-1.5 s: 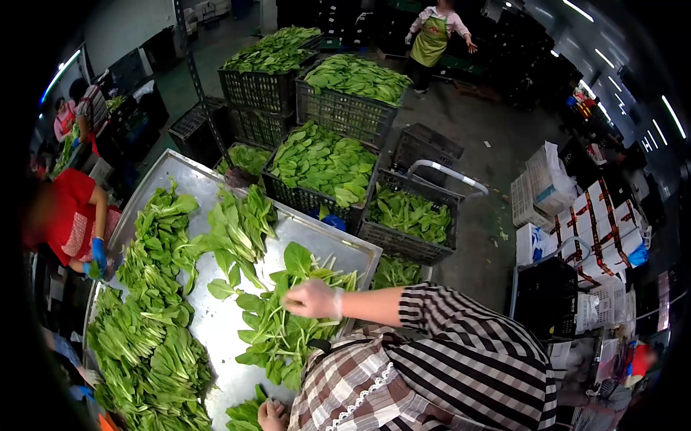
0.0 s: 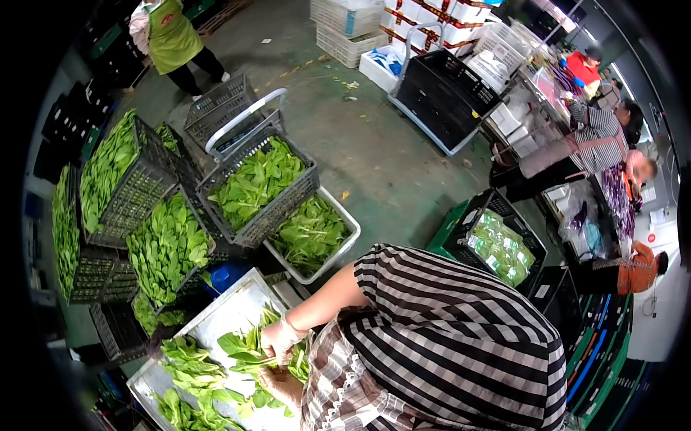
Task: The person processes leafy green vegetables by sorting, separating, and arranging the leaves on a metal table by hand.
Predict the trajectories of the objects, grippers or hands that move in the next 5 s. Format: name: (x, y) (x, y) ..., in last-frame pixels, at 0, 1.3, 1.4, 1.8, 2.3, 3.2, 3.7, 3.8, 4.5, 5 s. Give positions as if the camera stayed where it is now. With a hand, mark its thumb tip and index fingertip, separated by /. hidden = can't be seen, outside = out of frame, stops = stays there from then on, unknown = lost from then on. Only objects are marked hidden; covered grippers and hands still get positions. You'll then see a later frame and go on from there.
bunch of leafy greens: (250, 364) (246, 362) (246, 364) (249, 378) (259, 397) (241, 377) (246, 400) (251, 403) (297, 429) (297, 418)
left hand: (258, 370)/(256, 363) (264, 355)/(268, 348) (265, 356)/(269, 349) (270, 368)/(272, 361) (280, 388)/(278, 386) (261, 377)/(258, 373) (262, 394)/(254, 393) (267, 396)/(259, 396) (289, 410)/(283, 411) (294, 403)/(287, 402)
right hand: (281, 366)/(275, 360) (282, 358)/(276, 355) (282, 360)/(276, 357) (286, 370)/(281, 369) (292, 385)/(288, 386) (278, 375)/(272, 372) (270, 388)/(270, 386) (273, 388)/(274, 387) (272, 392)/(274, 386) (213, 367)/(210, 353)

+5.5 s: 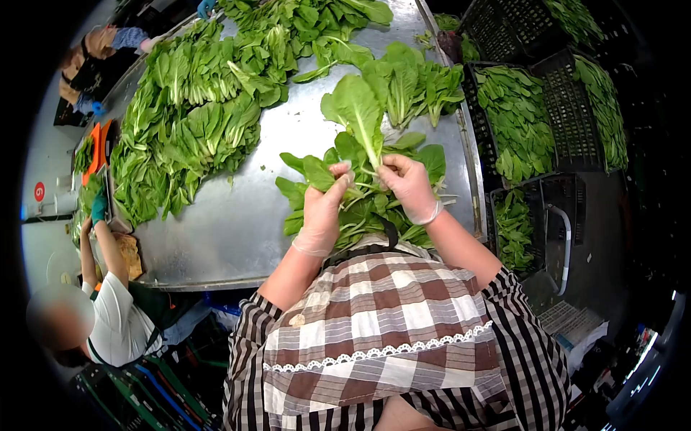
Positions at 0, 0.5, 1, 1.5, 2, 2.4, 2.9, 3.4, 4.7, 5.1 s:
bunch of leafy greens: (315, 172) (316, 159) (310, 169) (313, 170) (314, 183) (309, 179) (315, 172) (311, 169) (297, 172) (305, 172)
left hand: (347, 179)/(345, 168) (345, 188)/(338, 176) (346, 197)/(342, 175) (347, 198)/(342, 176) (349, 210)/(348, 193) (348, 205)/(346, 186) (353, 195)/(350, 177) (345, 178)/(340, 173) (329, 187)/(328, 175) (334, 195)/(336, 180)
right hand: (379, 168)/(376, 165) (357, 194)/(358, 191) (358, 190)/(359, 185) (353, 197)/(355, 191) (356, 195)/(363, 192) (388, 121)/(405, 119) (390, 145)/(390, 150) (367, 201)/(369, 196) (351, 187)/(355, 182) (353, 205)/(361, 198)

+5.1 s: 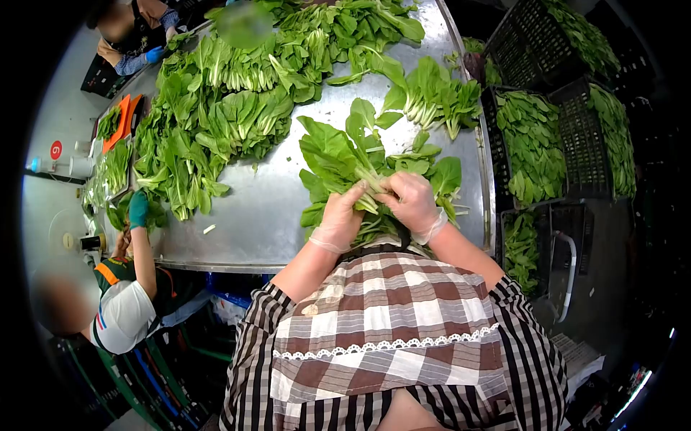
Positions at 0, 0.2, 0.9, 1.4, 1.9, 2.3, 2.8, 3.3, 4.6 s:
bunch of leafy greens: (338, 159) (338, 163) (334, 173) (343, 160) (337, 162) (337, 160) (317, 168) (333, 164) (347, 161)
left hand: (363, 183)/(364, 172) (360, 185)/(365, 174) (370, 196)/(366, 174) (367, 191)/(368, 176) (369, 184)/(366, 170) (367, 185)/(363, 174) (349, 181)/(340, 173) (364, 183)/(356, 172) (369, 190)/(373, 183)
right hand: (379, 195)/(387, 189) (376, 201)/(386, 196) (379, 186)/(382, 192) (452, 129)/(463, 132) (393, 173)/(395, 172) (379, 188)/(381, 186) (436, 144)/(444, 145) (447, 149)/(456, 150) (382, 194)/(384, 193)

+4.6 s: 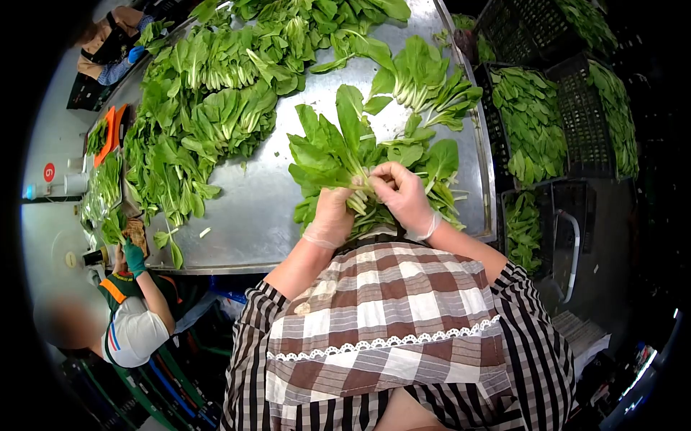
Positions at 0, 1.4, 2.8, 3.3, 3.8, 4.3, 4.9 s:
bunch of leafy greens: (331, 151) (272, 133) (319, 143) (344, 139) (309, 153) (328, 148) (333, 147)
left hand: (357, 179)/(361, 171) (306, 159)/(311, 154) (351, 166)/(350, 162) (368, 173)/(365, 163) (337, 174)/(337, 169) (353, 176)/(353, 168) (357, 179)/(358, 168)
right hand: (370, 182)/(373, 181) (425, 134)/(426, 136) (441, 109)/(445, 111) (372, 186)/(377, 185) (397, 183)/(403, 184) (393, 182)/(400, 185) (381, 175)/(377, 180)

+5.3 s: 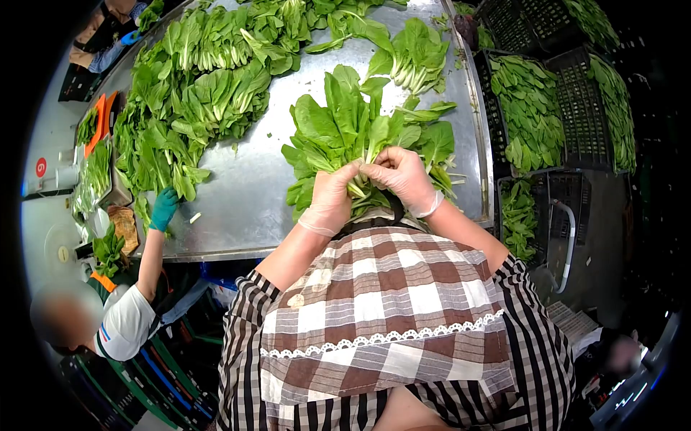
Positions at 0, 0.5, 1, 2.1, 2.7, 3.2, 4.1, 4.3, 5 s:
bunch of leafy greens: (335, 127) (338, 126) (320, 129) (283, 130) (211, 196) (219, 198) stops
bunch of broad green leaves: hidden hidden hidden hidden hidden (433, 60) (358, 117) (333, 125) (331, 132)
left hand: (357, 163)/(358, 150) (362, 163)/(359, 149) (339, 152)/(342, 144) (318, 150)/(309, 136) (235, 216)/(222, 208) (214, 199)/(180, 200) (361, 179)/(347, 171) (358, 148)/(357, 148) (347, 147)/(350, 136)
right hand: (366, 164)/(371, 168) (371, 165)/(372, 163) (366, 159)/(363, 164) (349, 172)/(351, 178) (416, 98)/(426, 101) (423, 97)/(427, 100) (381, 158)/(386, 155) (374, 161)/(377, 159) (414, 88)/(425, 93)

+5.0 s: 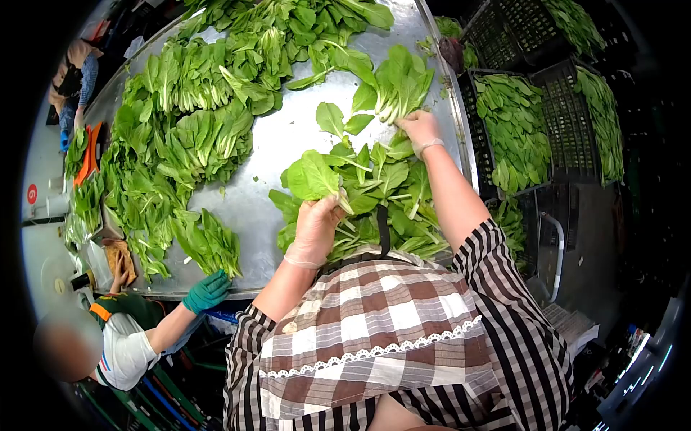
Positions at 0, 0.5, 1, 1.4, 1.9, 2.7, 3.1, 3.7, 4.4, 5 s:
bunch of broad green leaves: (316, 180) (317, 181) (315, 175) (310, 177) (307, 180) (303, 176) (304, 175) (309, 172) (304, 173) (288, 168)
leafy green plant: hidden (405, 102) (405, 102) (405, 102) (405, 102) (405, 102) (407, 100) (388, 129) (367, 149) (374, 154)
left hand: (333, 195)/(335, 183) (340, 195)/(343, 184) (343, 199)/(344, 193) (350, 206)/(349, 193) (345, 204)/(340, 185) (346, 206)/(338, 185) (345, 203)/(335, 181) (349, 200)/(344, 182) (348, 202)/(344, 187) (326, 191)/(322, 187)
right hand: (396, 121)/(407, 124) (418, 146)/(423, 147) (362, 208)/(367, 201) (360, 209)/(367, 208) (356, 211)/(359, 205) (356, 194)/(363, 193) (390, 133)/(407, 137) (378, 183)/(376, 182) (354, 207)/(356, 205) (361, 204)/(360, 201)

